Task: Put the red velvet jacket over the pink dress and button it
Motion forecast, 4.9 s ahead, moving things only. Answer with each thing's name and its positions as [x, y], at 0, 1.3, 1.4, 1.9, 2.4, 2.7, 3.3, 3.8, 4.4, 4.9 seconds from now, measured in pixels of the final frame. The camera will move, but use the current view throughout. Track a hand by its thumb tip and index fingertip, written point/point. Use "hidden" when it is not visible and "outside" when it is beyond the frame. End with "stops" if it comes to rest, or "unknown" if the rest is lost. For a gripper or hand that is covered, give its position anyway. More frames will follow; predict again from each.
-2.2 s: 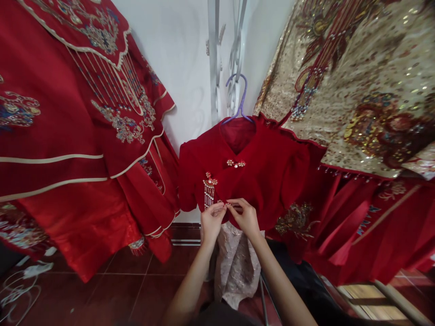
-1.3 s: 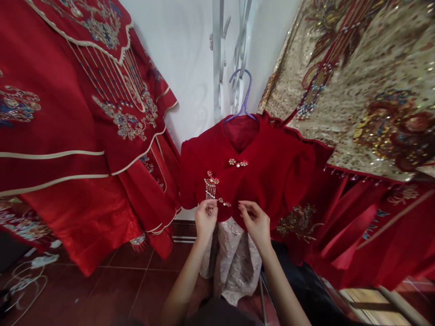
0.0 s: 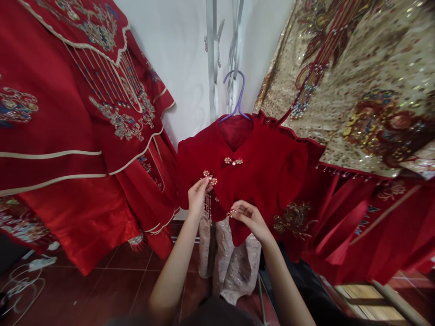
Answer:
red velvet jacket: [239, 172] [244, 175] [243, 175] [242, 174] [240, 178] [236, 169] [183, 168] [164, 184] [196, 196] [175, 196]
pink sleeveless dress: [232, 260] [232, 260] [232, 260] [232, 260] [232, 260] [232, 260] [232, 260] [233, 222] [241, 222] [232, 220]
left hand: [209, 180]/[209, 178] [236, 165]/[235, 162] [236, 165]/[234, 163] [236, 163]/[233, 164] [219, 155]/[218, 138] [204, 150]/[203, 143] [188, 131]/[186, 131] [169, 155]/[165, 154] [201, 143]/[200, 143] [178, 139]/[173, 144]
right hand: [232, 214]/[233, 211] [256, 228]/[260, 227] [258, 231]/[262, 229] [240, 232]/[232, 218] [221, 163]/[227, 142] [242, 156]/[269, 139] [266, 149]/[278, 147] [269, 141]/[283, 147] [283, 142]/[282, 143] [302, 144]/[300, 147]

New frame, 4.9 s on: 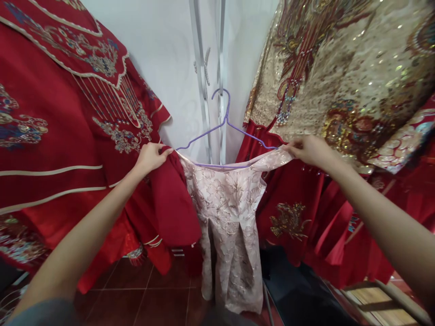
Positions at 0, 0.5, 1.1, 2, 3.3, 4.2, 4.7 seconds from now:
red velvet jacket: [173, 204] [167, 215] [210, 241] [197, 218] [169, 211] [170, 202] [179, 197]
pink sleeveless dress: [230, 225] [230, 240] [259, 241] [257, 242] [238, 231] [237, 226] [234, 221]
left hand: [174, 149]/[170, 155] [179, 178]/[176, 180] [222, 181]/[222, 185] [209, 177]/[211, 175] [173, 170]/[172, 171] [180, 155]/[179, 156] [166, 145]/[163, 146]
right hand: [287, 147]/[287, 150] [290, 176]/[290, 180] [284, 160]/[287, 165] [292, 137]/[290, 138] [272, 140]/[275, 148] [276, 139]/[278, 145] [267, 142]/[271, 150]

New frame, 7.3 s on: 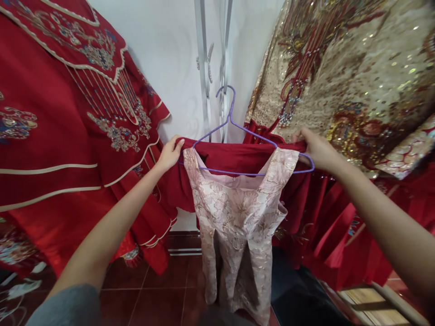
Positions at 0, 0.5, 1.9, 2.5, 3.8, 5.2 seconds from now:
red velvet jacket: [231, 161] [240, 160] [242, 173] [232, 182] stops
left hand: [185, 140]/[187, 143] [181, 148]/[182, 144] [196, 163]/[193, 161] [199, 171]/[194, 168] [220, 172]/[219, 170] [226, 172]/[228, 171]
right hand: [286, 154]/[293, 145] [303, 151]/[311, 142] [249, 182]/[253, 184] [220, 177]/[233, 186] [228, 171]/[230, 168] [228, 174]/[232, 161]

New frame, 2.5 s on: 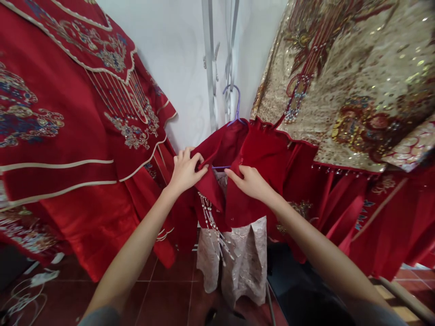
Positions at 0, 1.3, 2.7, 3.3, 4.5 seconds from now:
left hand: [206, 166]/[202, 164] [226, 167]/[226, 165] [232, 167]/[234, 166] [226, 168]/[237, 171] [210, 184]/[205, 180]
right hand: [226, 171]/[240, 180] [235, 166]/[236, 163] [234, 168]/[239, 156] [242, 192]/[245, 187] [214, 182]/[216, 181]

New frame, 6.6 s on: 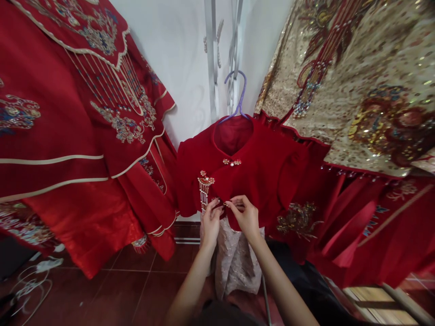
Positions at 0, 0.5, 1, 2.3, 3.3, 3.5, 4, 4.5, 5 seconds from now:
left hand: [220, 207]/[217, 200] [218, 209]/[215, 203] [218, 207]/[215, 202] [215, 209]/[217, 205] [206, 180]/[207, 178] [208, 180]/[207, 179] [230, 169]/[231, 161] [234, 164]/[235, 164] [216, 154]/[219, 138]
right hand: [230, 202]/[231, 202] [223, 203]/[219, 200] [222, 203]/[217, 201] [222, 206]/[223, 201] [227, 218]/[228, 215] [224, 218]/[224, 215] [236, 228]/[236, 224] [248, 223]/[246, 221] [225, 166]/[232, 149]

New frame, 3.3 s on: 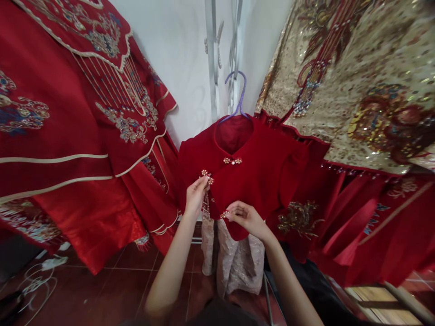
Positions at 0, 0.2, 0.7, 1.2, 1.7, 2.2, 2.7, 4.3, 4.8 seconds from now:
red velvet jacket: [241, 172] [242, 173] [243, 172] [241, 172] [242, 176] [238, 145] [172, 181] [171, 203] [206, 223]
pink sleeveless dress: [236, 258] [236, 258] [236, 258] [236, 258] [236, 258] [236, 258] [233, 220] [231, 232] [263, 237]
left hand: [208, 178]/[209, 177] [210, 178]/[209, 177] [232, 167]/[232, 159] [236, 162]/[236, 162] [217, 153]/[220, 137] [184, 124]/[187, 123] [173, 138]/[171, 139] [179, 161]/[173, 168] [228, 169]/[227, 173]
right hand: [229, 215]/[229, 212] [225, 216]/[226, 212] [238, 224]/[238, 221] [249, 220]/[247, 218] [226, 164]/[233, 147] [267, 137]/[291, 123] [271, 139]/[278, 142] unknown

